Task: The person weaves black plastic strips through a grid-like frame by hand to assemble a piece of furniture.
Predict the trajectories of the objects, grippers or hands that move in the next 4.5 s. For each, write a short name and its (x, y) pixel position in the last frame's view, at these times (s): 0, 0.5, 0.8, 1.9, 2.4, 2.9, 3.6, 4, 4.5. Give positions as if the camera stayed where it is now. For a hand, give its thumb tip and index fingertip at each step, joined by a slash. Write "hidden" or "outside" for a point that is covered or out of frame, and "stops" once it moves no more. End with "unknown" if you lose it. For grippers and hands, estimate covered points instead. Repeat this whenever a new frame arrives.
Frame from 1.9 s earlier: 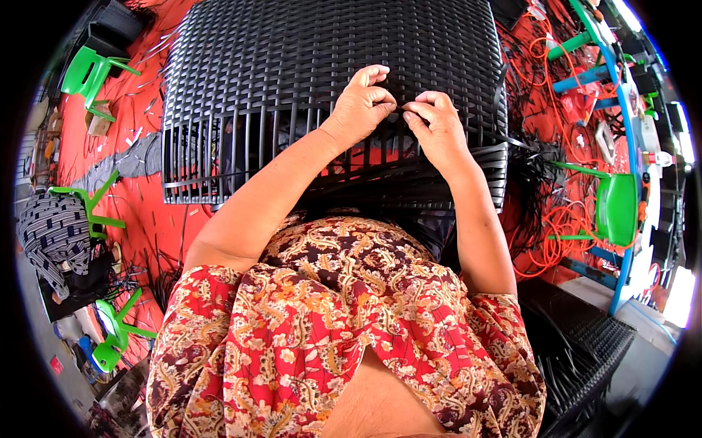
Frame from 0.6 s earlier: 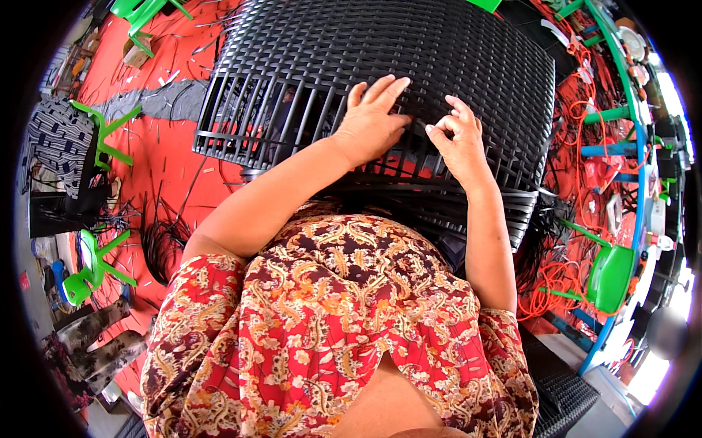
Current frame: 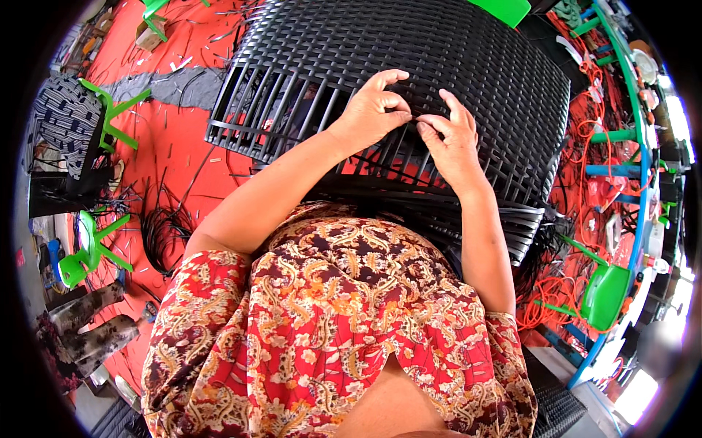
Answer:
black plastic weaving strip: (415, 118) (412, 123) (412, 123) (399, 113) (380, 111) (384, 108) (352, 95) (356, 97) (329, 89)
left hand: (410, 119)/(409, 116) (393, 127)/(400, 121) (400, 123)/(402, 119) (384, 118)/(383, 112) (362, 120)/(363, 112) (369, 113)/(373, 105) (344, 96)/(344, 90) (343, 103)/(347, 93) (319, 88)/(320, 83)
right hand: (419, 129)/(423, 121) (425, 133)/(427, 135) (420, 129)/(426, 132) (410, 112)/(418, 115) (393, 112)/(400, 115) (397, 111)/(404, 116) (362, 102)/(364, 96) (365, 102)/(373, 105) (336, 93)/(341, 89)

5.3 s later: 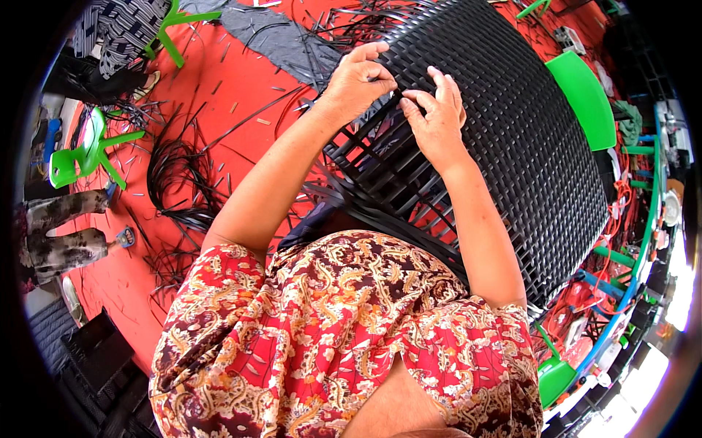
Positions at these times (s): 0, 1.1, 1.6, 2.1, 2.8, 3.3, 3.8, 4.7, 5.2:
black plastic weaving strip: (399, 93) (389, 73) (378, 73) (378, 76) (380, 81) (379, 80) (377, 76) (486, 235) (489, 238)
left hand: (393, 86)/(391, 82) (382, 62)/(384, 57) (365, 72)/(366, 66) (365, 78)/(365, 72) (363, 81)/(363, 76) (363, 77)/(359, 78) (365, 77)/(367, 70) (329, 48)/(330, 49) (331, 47)/(329, 49)
right hand: (404, 105)/(408, 98) (396, 89)/(402, 79) (386, 83)/(394, 88) (385, 83)/(393, 89) (389, 86)/(396, 92) (387, 87)/(393, 92) (380, 83)/(386, 84) (548, 322)/(550, 321) (541, 336)/(546, 332)

